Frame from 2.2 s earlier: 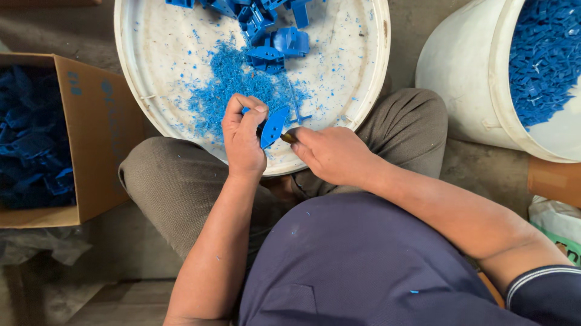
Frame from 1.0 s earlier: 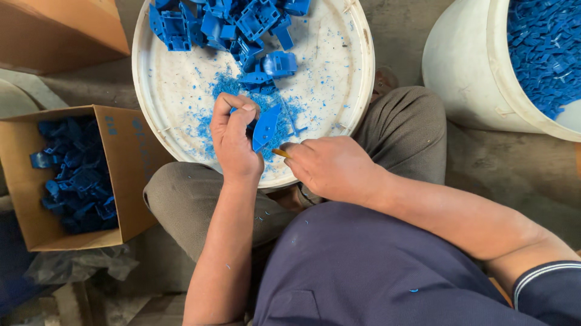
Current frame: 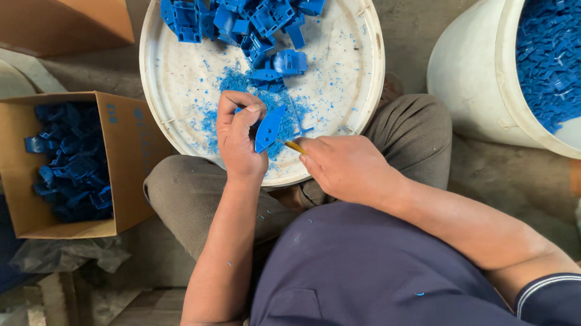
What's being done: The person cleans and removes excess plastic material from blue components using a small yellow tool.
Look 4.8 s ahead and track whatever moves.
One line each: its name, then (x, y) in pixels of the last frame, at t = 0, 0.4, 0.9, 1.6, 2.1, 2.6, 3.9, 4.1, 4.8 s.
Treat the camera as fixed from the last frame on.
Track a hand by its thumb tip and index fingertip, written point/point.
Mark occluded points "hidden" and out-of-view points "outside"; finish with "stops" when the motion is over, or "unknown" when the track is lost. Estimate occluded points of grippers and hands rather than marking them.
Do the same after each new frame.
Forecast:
blue plastic component: (268, 129) (270, 130) (272, 127) (275, 132) (273, 128) (272, 130) (276, 122) (277, 129) (282, 136)
yellow utility knife: (296, 147) (295, 145) (299, 125) (293, 148) (294, 138) (296, 134) (320, 113) (313, 134) (307, 142)
left hand: (253, 111)/(251, 109) (254, 113)/(253, 111) (257, 108)/(257, 109) (260, 112)/(256, 120) (256, 110)/(253, 121) (254, 110)/(252, 120) (297, 134)/(276, 106) (298, 154)/(284, 117) (301, 160)/(297, 129)
right hand: (302, 162)/(304, 154) (301, 158)/(306, 152) (302, 137)/(303, 141) (298, 159)/(303, 165) (302, 156)/(303, 149) (302, 151)/(304, 141) (314, 126)/(312, 129) (317, 140)/(309, 130) (310, 149)/(310, 138)

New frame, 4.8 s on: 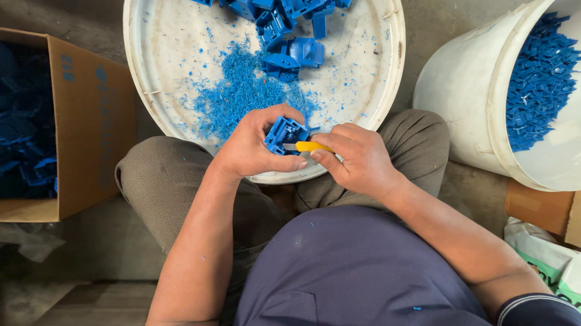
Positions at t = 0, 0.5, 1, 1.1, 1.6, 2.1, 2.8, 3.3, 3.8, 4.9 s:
yellow utility knife: (310, 147) (309, 146) (307, 146) (307, 145) (309, 139) (311, 130) (317, 139) (315, 139) (317, 131) (314, 136)
left hand: (303, 166)/(302, 131) (303, 165)/(303, 132) (311, 163)/(303, 130) (313, 160)/(303, 128) (318, 150)/(302, 123) (325, 139)/(296, 111) (315, 159)/(300, 119) (318, 156)/(304, 123) (314, 143)/(300, 113) (307, 147)/(305, 123)
right hand: (313, 155)/(314, 143) (312, 155)/(314, 142) (314, 154)/(314, 139) (318, 154)/(316, 137) (321, 150)/(318, 133) (324, 143)/(318, 126) (320, 148)/(321, 135) (320, 148)/(320, 136) (324, 136)/(321, 135) (321, 140)/(323, 140)

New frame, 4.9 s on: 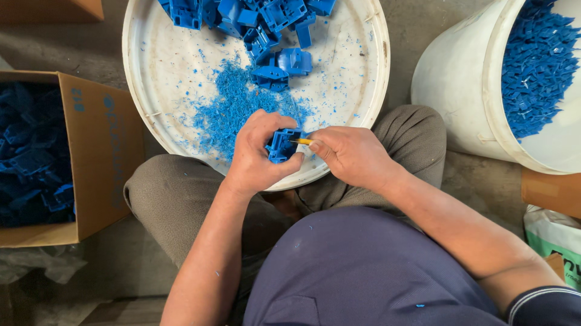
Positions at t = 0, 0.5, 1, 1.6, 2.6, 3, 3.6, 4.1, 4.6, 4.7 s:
left hand: (298, 153)/(294, 131) (312, 148)/(290, 124) (312, 146)/(283, 118) (315, 147)/(290, 124) (314, 150)/(289, 121) (312, 152)/(291, 124) (311, 152)/(292, 124) (311, 155)/(294, 130) (311, 154)/(295, 131) (312, 149)/(294, 124)
right hand: (311, 145)/(315, 145) (315, 143)/(302, 121) (314, 138)/(314, 144) (315, 142)/(311, 142) (316, 148)/(309, 132) (314, 143)/(309, 138) (312, 144)/(314, 147) (310, 146)/(314, 149) (310, 148)/(309, 150) (310, 146)/(305, 140)

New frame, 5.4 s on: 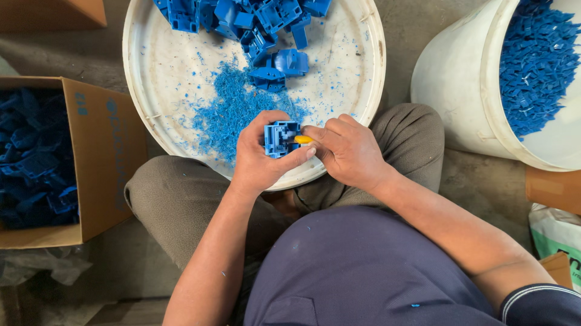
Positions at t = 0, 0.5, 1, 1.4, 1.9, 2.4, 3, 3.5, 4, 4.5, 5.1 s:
blue plastic component: (282, 139) (282, 139) (282, 140) (282, 141) (285, 146) (280, 147) (275, 145) (277, 159) (309, 33) (316, 32) (325, 25)
yellow utility knife: (303, 139) (304, 140) (303, 141) (302, 141) (301, 151) (300, 156) (327, 135) (282, 132) (338, 75) hidden hidden
left hand: (311, 151)/(289, 125) (311, 151)/(291, 127) (311, 151)/(291, 128) (310, 153)/(291, 128) (304, 163)/(295, 134) (303, 168)/(294, 138) (301, 175)/(283, 132) (299, 185)/(272, 150) outside outside outside
right hand: (315, 150)/(306, 132) (316, 150)/(307, 134) (316, 150)/(306, 135) (317, 149)/(306, 139) (309, 155)/(310, 156) (310, 163)/(310, 152) (320, 147)/(315, 139) (285, 156)/(272, 142) (310, 36)/(318, 42) (300, 36)/(309, 39) (272, 1)/(281, 5)

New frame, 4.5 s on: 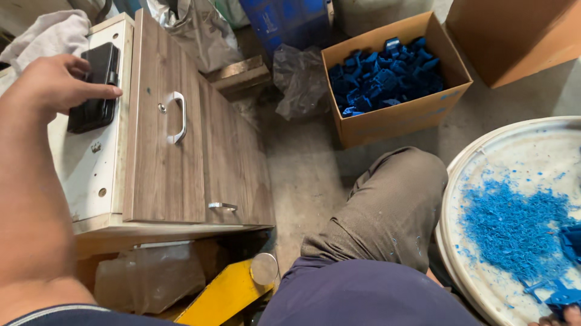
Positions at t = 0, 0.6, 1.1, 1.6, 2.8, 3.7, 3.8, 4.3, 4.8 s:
blue plastic component: (561, 296) (574, 305) (578, 295) (578, 296) outside hidden hidden outside (552, 243)
phone in black flip case: (93, 89) (106, 106) (104, 104) (111, 100) (115, 98) (117, 71) (119, 73) hidden hidden
left hand: (111, 95)/(85, 72) (95, 97)/(101, 47) (91, 94)/(92, 52) (87, 75)/(81, 42) (96, 84)/(92, 37) (120, 36)/(137, 15) (121, 26)/outside (497, 209)/(500, 200) (558, 217)/(568, 238)
right hand: (545, 279)/(548, 289) (563, 246)/(564, 255) (570, 231)/(570, 240) (574, 226)/(575, 235) (580, 197)/(580, 205) unknown

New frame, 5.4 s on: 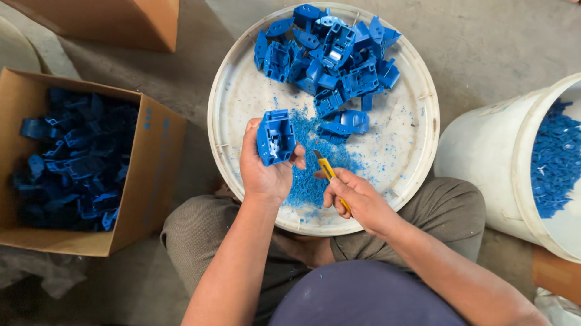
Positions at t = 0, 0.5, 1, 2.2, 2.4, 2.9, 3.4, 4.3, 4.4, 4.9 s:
blue plastic component: (276, 138) (301, 136) (315, 147) (344, 175) (347, 183) (344, 188) (343, 190) (337, 189) (342, 186) (159, 134)
yellow utility knife: (330, 176) (353, 177) (350, 155) (377, 160) (374, 168) (371, 176) (367, 181) (372, 178) (383, 184) (417, 176)
left hand: (253, 125)/(271, 126) (301, 133)/(294, 130) (333, 156)/(326, 138) (351, 176)/(353, 164) (352, 185)/(355, 171) (352, 192)/(353, 181) (349, 194)/(348, 184) (346, 192)/(348, 178) (351, 189)/(352, 171) (208, 129)/(186, 109)
right hand: (334, 180)/(317, 175) (355, 173)/(340, 166) (357, 161)/(351, 150) (363, 169)/(365, 158) (350, 183)/(368, 170) (349, 191)/(374, 181) (346, 193)/(370, 183) (354, 190)/(370, 184) (374, 193)/(382, 183) (410, 183)/(411, 176)

